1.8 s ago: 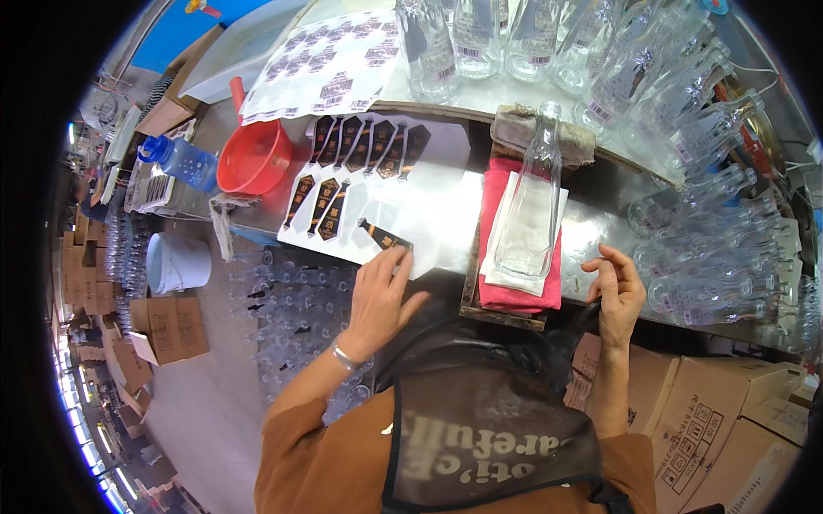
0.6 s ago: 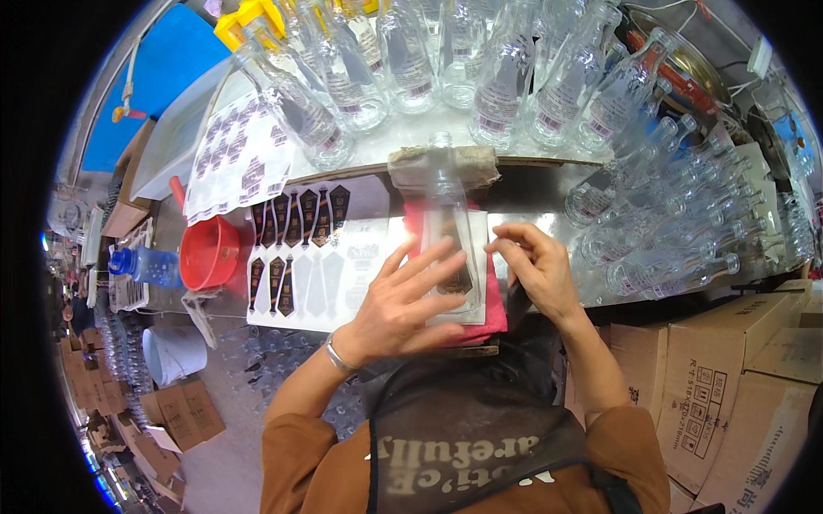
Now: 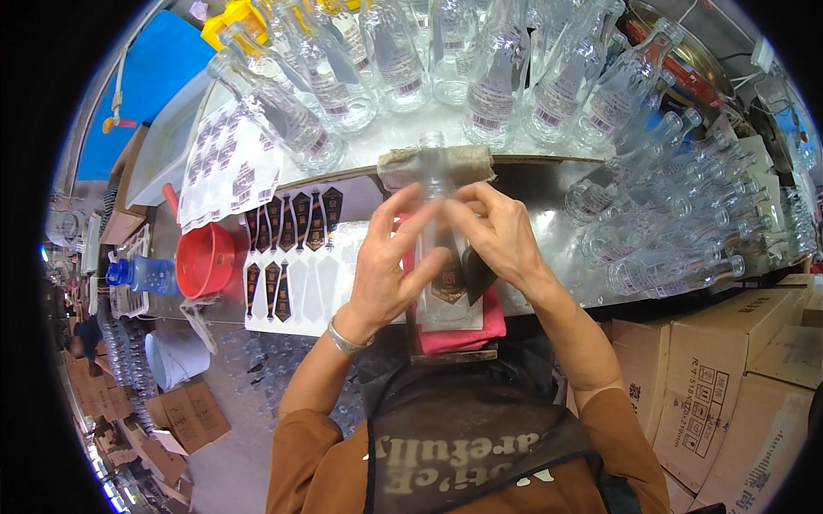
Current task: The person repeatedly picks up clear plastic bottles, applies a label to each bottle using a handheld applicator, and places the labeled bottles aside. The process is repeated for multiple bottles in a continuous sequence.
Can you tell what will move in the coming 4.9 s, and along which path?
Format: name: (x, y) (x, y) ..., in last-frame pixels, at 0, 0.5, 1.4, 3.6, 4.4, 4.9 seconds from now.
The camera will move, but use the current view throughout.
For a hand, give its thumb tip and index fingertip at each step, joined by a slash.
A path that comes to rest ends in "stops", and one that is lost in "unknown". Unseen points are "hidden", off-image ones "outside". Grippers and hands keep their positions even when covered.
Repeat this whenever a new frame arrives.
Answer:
black squeegee card: (477, 274) (476, 263) (493, 326) (494, 270) (546, 238) (472, 180)
left hand: (439, 253)/(435, 201) (439, 250)/(433, 196) (434, 277)/(422, 231) (431, 203)/(424, 192) (436, 182)/(433, 184) (448, 225)/(425, 195)
right hand: (446, 204)/(453, 202) (444, 193)/(454, 202) (461, 273)/(466, 240) (481, 222)/(446, 193) (560, 183)/(532, 194) (474, 175)/(467, 145)

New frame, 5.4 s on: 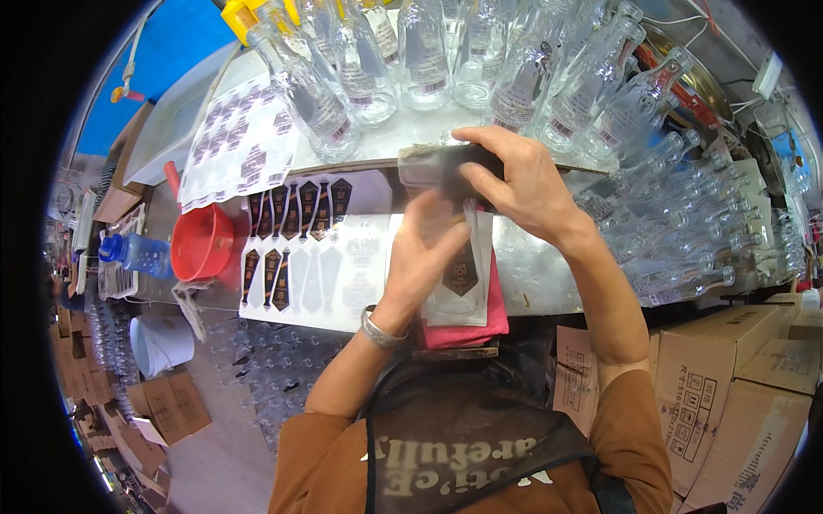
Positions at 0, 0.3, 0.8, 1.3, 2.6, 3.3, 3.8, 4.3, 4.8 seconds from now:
black squeegee card: (468, 173) (464, 261) (441, 292) (484, 185) (447, 181) (494, 252) (500, 250) (484, 187) hidden
black tie-shaped label: (459, 263) (457, 254) (463, 239) (451, 258) (455, 257) (453, 259) (452, 257) (455, 254) (459, 250)
left hand: (464, 225)/(439, 192) (459, 295)/(412, 211) (455, 311)/(409, 235) (446, 310)/(404, 232) (447, 314)/(407, 231) (434, 185)/(449, 193) (433, 184)/(456, 199) (430, 278)/(408, 220) (447, 306)/(399, 238)
right hand: (471, 159)/(456, 132) (482, 268)/(470, 259) (456, 298)/(453, 292) (485, 185)/(479, 163) (462, 181)/(450, 162) (451, 183)/(464, 216) (457, 180)/(457, 210) (489, 185)/(485, 157) (447, 339)/(446, 331)

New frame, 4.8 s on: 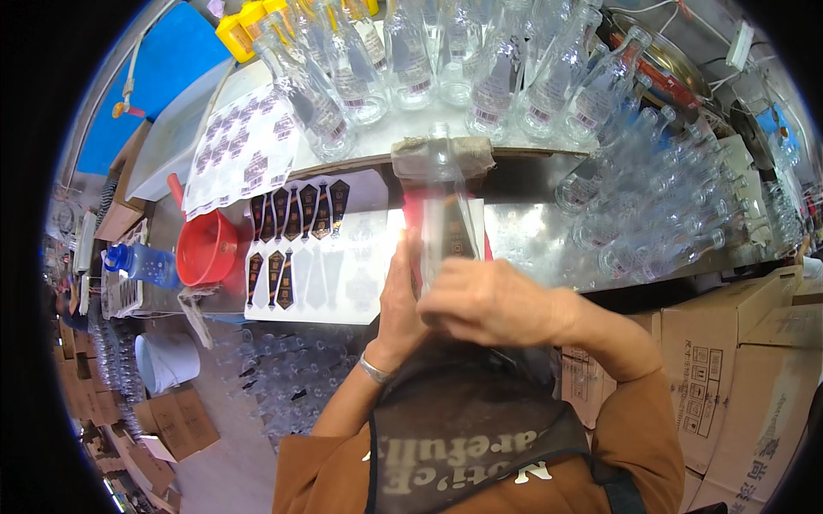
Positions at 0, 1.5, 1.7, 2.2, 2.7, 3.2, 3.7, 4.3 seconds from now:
clear barcode label: (256, 171) (256, 171) (256, 171) (260, 167) (276, 205) (450, 229) stops
left hand: (447, 291)/(397, 225) (447, 288)/(429, 233) (460, 295)/(430, 236) (289, 197)/(261, 175) (277, 209)/(278, 195) (474, 293)/(467, 235) (447, 252)/(443, 207) (445, 244)/(444, 202)
right hand: (448, 315)/(446, 306) (475, 275)/(482, 247) (486, 275)/(493, 246) (517, 261)/(520, 240) (522, 269)/(524, 247) (475, 286)/(481, 245) (466, 240)/(466, 212) (463, 240)/(465, 212)

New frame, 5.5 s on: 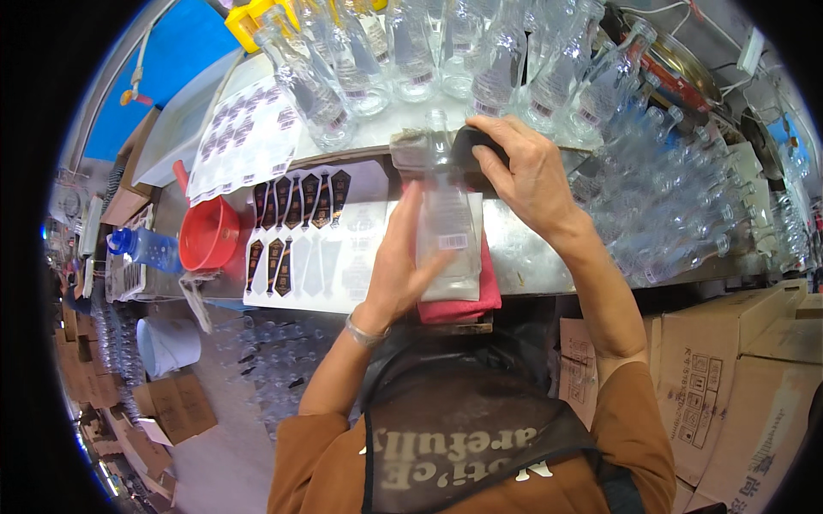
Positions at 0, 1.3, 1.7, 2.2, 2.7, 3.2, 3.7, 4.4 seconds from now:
clear bottle: (445, 209) (434, 211) (439, 209) (452, 214) (705, 299) (706, 237) hidden hidden
clear bottle: hidden hidden hidden hidden hidden hidden (760, 218) (796, 224)
black squeegee card: (476, 149) (455, 280) (461, 157) (509, 202) (646, 223) (714, 241) (771, 190) (799, 226)
clear barcode label: (450, 225) (435, 225) (447, 223) (460, 239) hidden hidden hidden hidden
left hand: (453, 252)/(417, 184) (427, 284)/(390, 218) (436, 285)/(397, 219) (430, 188)/(435, 170) (447, 271)/(437, 200) (454, 265)/(458, 216) (465, 251)/(471, 209) (467, 264)/(475, 228)
right hand: (480, 149)/(475, 122) (476, 282)/(462, 265) (461, 149)/(464, 135) (493, 149)/(484, 156) (759, 296)/(760, 258) (732, 209)/(739, 219) (794, 175)/(797, 185) unknown

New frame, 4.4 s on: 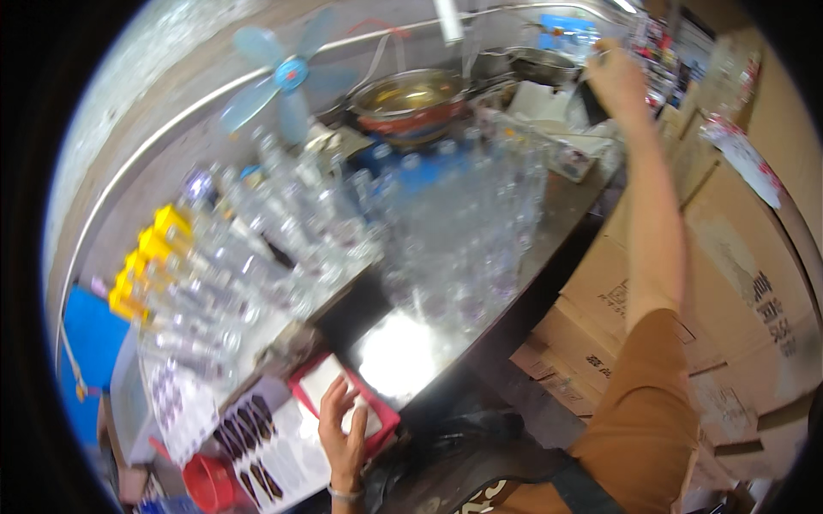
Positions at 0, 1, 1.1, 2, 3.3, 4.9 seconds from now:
clear bottle: (589, 103) (319, 377) (321, 379) (331, 370) (324, 376) (329, 381)
black squeegee card: (590, 103) (396, 426) (404, 423) (416, 392) hidden (347, 385)
black tie-shaped label: (271, 483) (271, 483) (271, 483) (270, 478) (323, 395) (330, 398)
left hand: (358, 408)/(344, 381) (332, 419)/(308, 396) (336, 419)/(308, 398) (295, 481)/(268, 483) (343, 413)/(334, 406) (321, 391)/(293, 367)
right hand: (587, 57)/(594, 44) (353, 408)/(344, 381) (349, 401)/(341, 384) (374, 366)/(365, 358) (374, 427)/(354, 386) (297, 359)/(312, 358)

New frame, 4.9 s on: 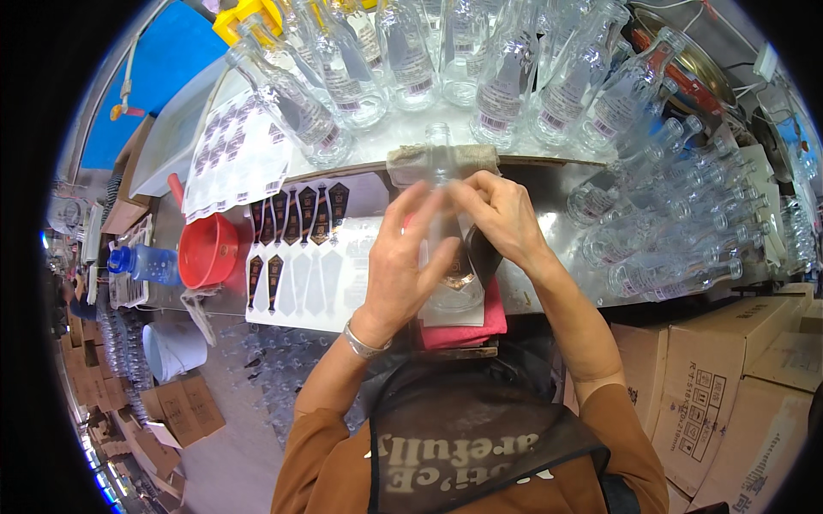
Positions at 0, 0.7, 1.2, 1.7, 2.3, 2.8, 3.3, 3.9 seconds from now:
black squeegee card: (481, 254) (510, 324) (502, 321) (489, 258) (487, 256) (504, 206) (461, 163) (484, 187)
left hand: (447, 240)/(439, 191) (443, 275)/(428, 221) (446, 270)/(431, 221) (447, 243)/(432, 190) (448, 243)/(439, 192) (445, 244)/(419, 183) (452, 245)/(414, 180) (428, 186)/(430, 183)
right hand: (450, 186)/(457, 195) (468, 266)/(469, 237) (465, 265)/(469, 234) (451, 186)/(457, 200) (450, 184)/(456, 200) (507, 191)/(500, 175) (466, 148)/(457, 122) (492, 181)/(494, 162)

